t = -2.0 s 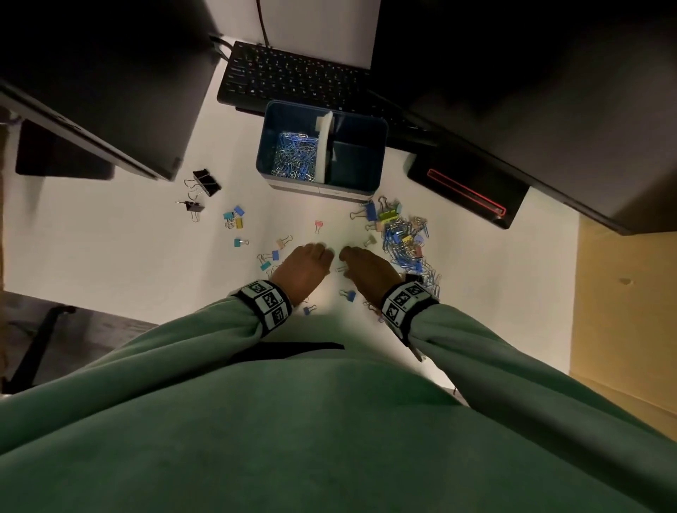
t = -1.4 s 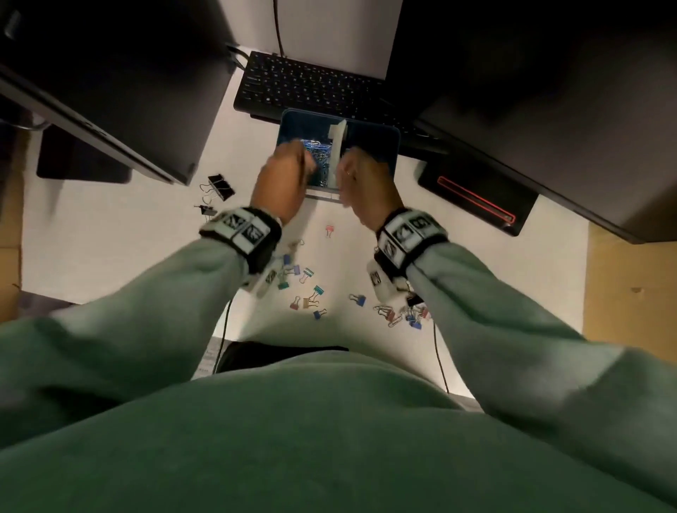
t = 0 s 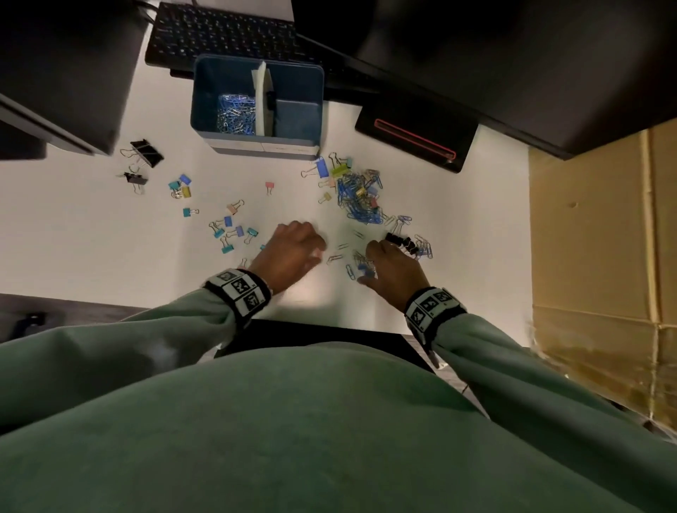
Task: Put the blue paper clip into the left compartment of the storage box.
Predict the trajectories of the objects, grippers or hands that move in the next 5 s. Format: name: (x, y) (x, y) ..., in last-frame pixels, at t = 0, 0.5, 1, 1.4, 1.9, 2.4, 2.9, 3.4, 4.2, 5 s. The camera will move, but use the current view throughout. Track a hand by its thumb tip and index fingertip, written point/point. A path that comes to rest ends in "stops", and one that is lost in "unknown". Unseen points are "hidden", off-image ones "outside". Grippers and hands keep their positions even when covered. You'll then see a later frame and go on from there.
bunch of blue paper clips: (362, 206) (362, 206) (362, 206) (362, 206) (362, 206) (362, 206) (362, 206) (347, 199) (241, 97) hidden
left hand: (315, 262)/(319, 250) (336, 254)/(334, 248) (323, 246)/(327, 239) (261, 172)/(268, 173) (294, 185)/(307, 171) (301, 238)/(320, 215) (302, 229)/(307, 228) (291, 214)/(301, 214) (213, 110)/(222, 88) (325, 209)/(331, 203)
right hand: (362, 281)/(372, 259) (360, 270)/(374, 251) (369, 245)/(366, 245) (298, 160)/(299, 157) (360, 140)/(362, 137) (374, 216)/(375, 214) (381, 198)/(372, 197) (359, 211)/(356, 203) (260, 100)/(262, 85) (359, 223)/(357, 196)

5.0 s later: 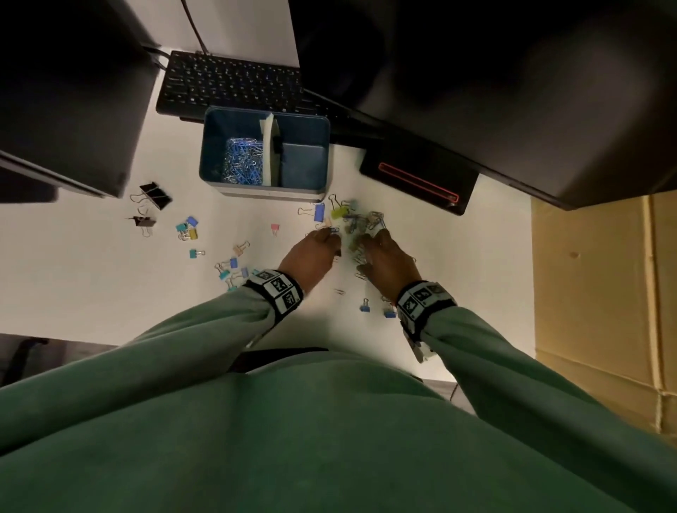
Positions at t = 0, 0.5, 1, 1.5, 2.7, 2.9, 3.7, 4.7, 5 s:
left hand: (330, 252)/(335, 246) (283, 195)/(289, 192) (282, 221)/(285, 225) (309, 284)/(303, 264) (254, 181)/(250, 172) (321, 268)/(315, 259) (335, 290)/(334, 274) (257, 222)/(264, 226) (218, 153)/(217, 145)
right hand: (363, 267)/(361, 240) (337, 248)/(335, 232) (321, 255)/(321, 239) (333, 284)/(332, 262) (286, 161)/(283, 160) (352, 251)/(354, 246) (363, 284)/(362, 286) (313, 224)/(311, 222) (255, 153)/(254, 160)

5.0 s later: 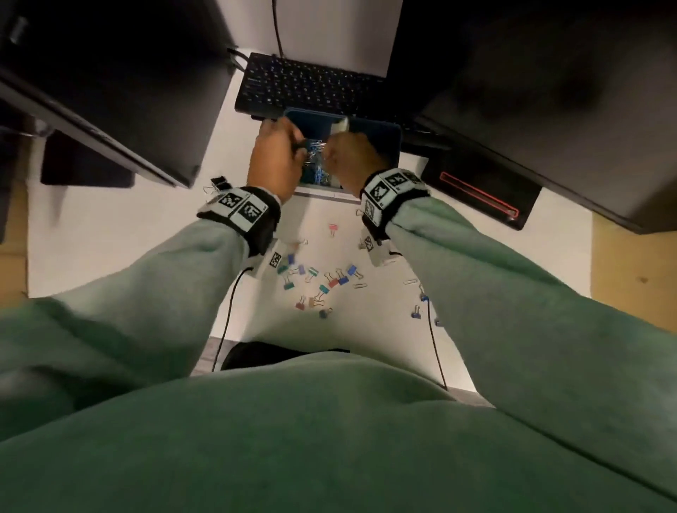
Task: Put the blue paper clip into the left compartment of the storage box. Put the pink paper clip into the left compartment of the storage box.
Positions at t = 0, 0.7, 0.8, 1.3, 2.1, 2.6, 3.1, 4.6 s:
large blue binder clip: (376, 216) (376, 216) (376, 216) (348, 229) stops
lime green binder clip: (397, 216) (397, 216) (397, 216) (372, 239) hidden hidden (366, 241) (366, 241)
left hand: (298, 153)/(298, 145) (335, 245)/(342, 239) (355, 246)/(367, 229) (354, 272)/(379, 250) (379, 263)/(376, 264) (392, 278)/(404, 246) (375, 314)/(370, 292) (365, 278)/(371, 253)
right hand: (331, 155)/(327, 162) (408, 278)/(407, 276) (424, 260)/(423, 243) (415, 270)/(402, 256) (405, 262)/(403, 263) (458, 236)/(454, 237) (414, 312)/(415, 291) (406, 274)/(397, 252)

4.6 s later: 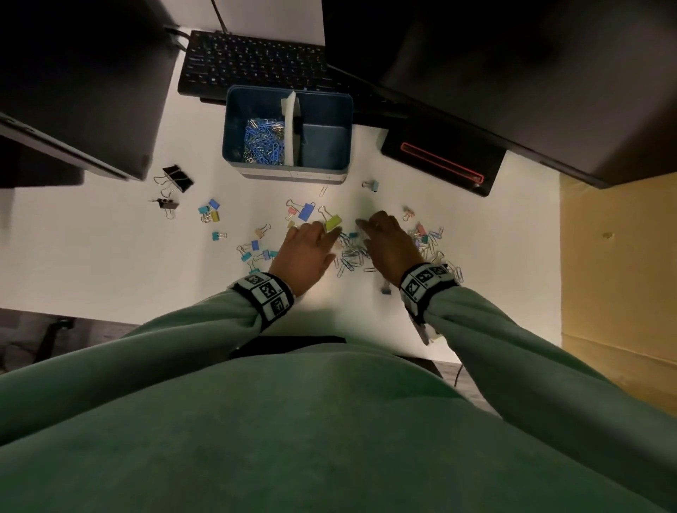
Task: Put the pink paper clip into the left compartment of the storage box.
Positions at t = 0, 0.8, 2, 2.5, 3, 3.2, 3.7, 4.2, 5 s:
bunch of silver and blue paper clips: (352, 256) (352, 256) (368, 253) (259, 124) hidden hidden hidden hidden hidden
left hand: (330, 259)/(335, 233) (335, 245)/(327, 231) (333, 258)/(334, 255) (252, 135)/(253, 136) (277, 246)/(282, 250) (282, 250)/(288, 252) (303, 283)/(307, 275) (293, 269)/(288, 263) (323, 281)/(322, 265)
right hand: (372, 250)/(363, 229) (368, 263)/(360, 241) (374, 259)/(371, 257) (267, 129)/(267, 127) (347, 222)/(326, 191) (342, 221)/(326, 190) (387, 278)/(357, 243) (367, 257)/(365, 245) (354, 258)/(356, 256)

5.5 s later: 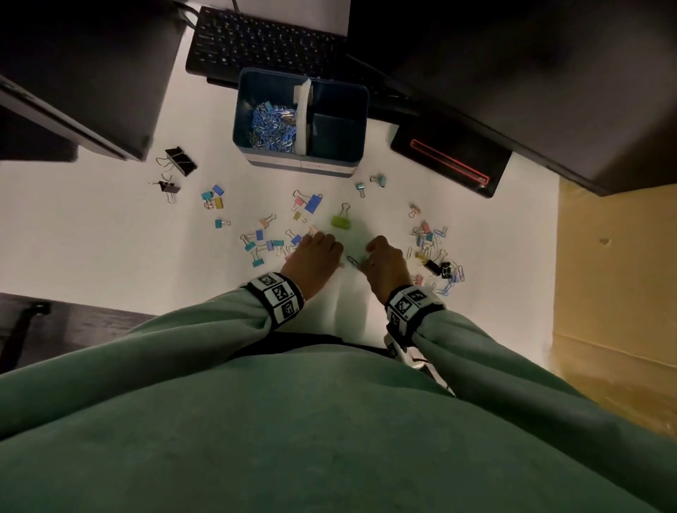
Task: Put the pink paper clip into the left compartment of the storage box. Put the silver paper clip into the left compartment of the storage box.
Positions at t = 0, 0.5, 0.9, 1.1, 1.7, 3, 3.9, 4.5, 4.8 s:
black binder clip: (445, 270) (445, 270) (445, 270) (445, 270) (445, 270) hidden hidden (456, 271) (432, 258)
left hand: (333, 268)/(332, 253) (337, 248)/(331, 247) (253, 123)/(261, 125) (259, 147)/(263, 136) (359, 258)/(366, 256) (359, 217)/(369, 213) (344, 235)/(349, 224) (383, 274)/(386, 262) (392, 286)/(404, 272)
right hand: (358, 263)/(367, 253) (358, 257)/(361, 258) (283, 116)/(280, 121) (299, 131)/(292, 125) (399, 297)/(394, 291) (420, 218)/(421, 214) (411, 253)/(412, 246) (461, 276)/(476, 271) (444, 261)/(440, 263)

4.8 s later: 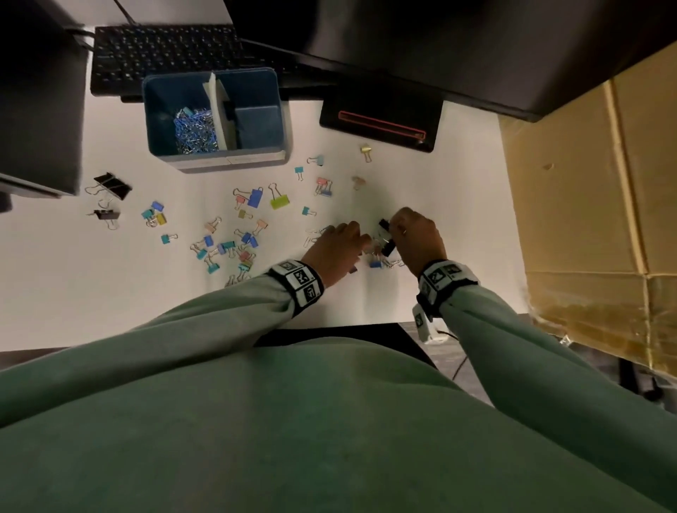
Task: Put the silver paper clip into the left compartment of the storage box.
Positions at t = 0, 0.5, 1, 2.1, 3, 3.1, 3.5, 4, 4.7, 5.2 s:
black binder clip: (386, 225) (372, 176) (372, 176) (372, 176) (372, 176) (372, 176) (372, 176) hidden hidden hidden
black binder clip: (388, 248) (383, 235) (382, 191) (382, 191) (382, 191) (382, 191) (382, 191) hidden hidden hidden
bunch of mixed paper clips: hidden hidden hidden (365, 245) (340, 245) (333, 249) (330, 239) (189, 120) hidden hidden
left hand: (352, 261)/(361, 245) (371, 260)/(377, 235) (355, 272)/(349, 253) (336, 246)/(341, 216) (326, 247)/(327, 233) (324, 245)/(324, 235) (302, 243)/(302, 240) (176, 127)/(176, 119) (299, 196)/(297, 191) (306, 188)/(309, 188)
right hand: (395, 225)/(393, 228) (422, 240)/(434, 234) (416, 252)/(422, 245) (383, 240)/(390, 211) (338, 263)/(347, 230) (330, 254)/(335, 235) (335, 236)/(335, 234) (199, 117)/(196, 121) (330, 183)/(332, 182) (338, 184)/(340, 178)

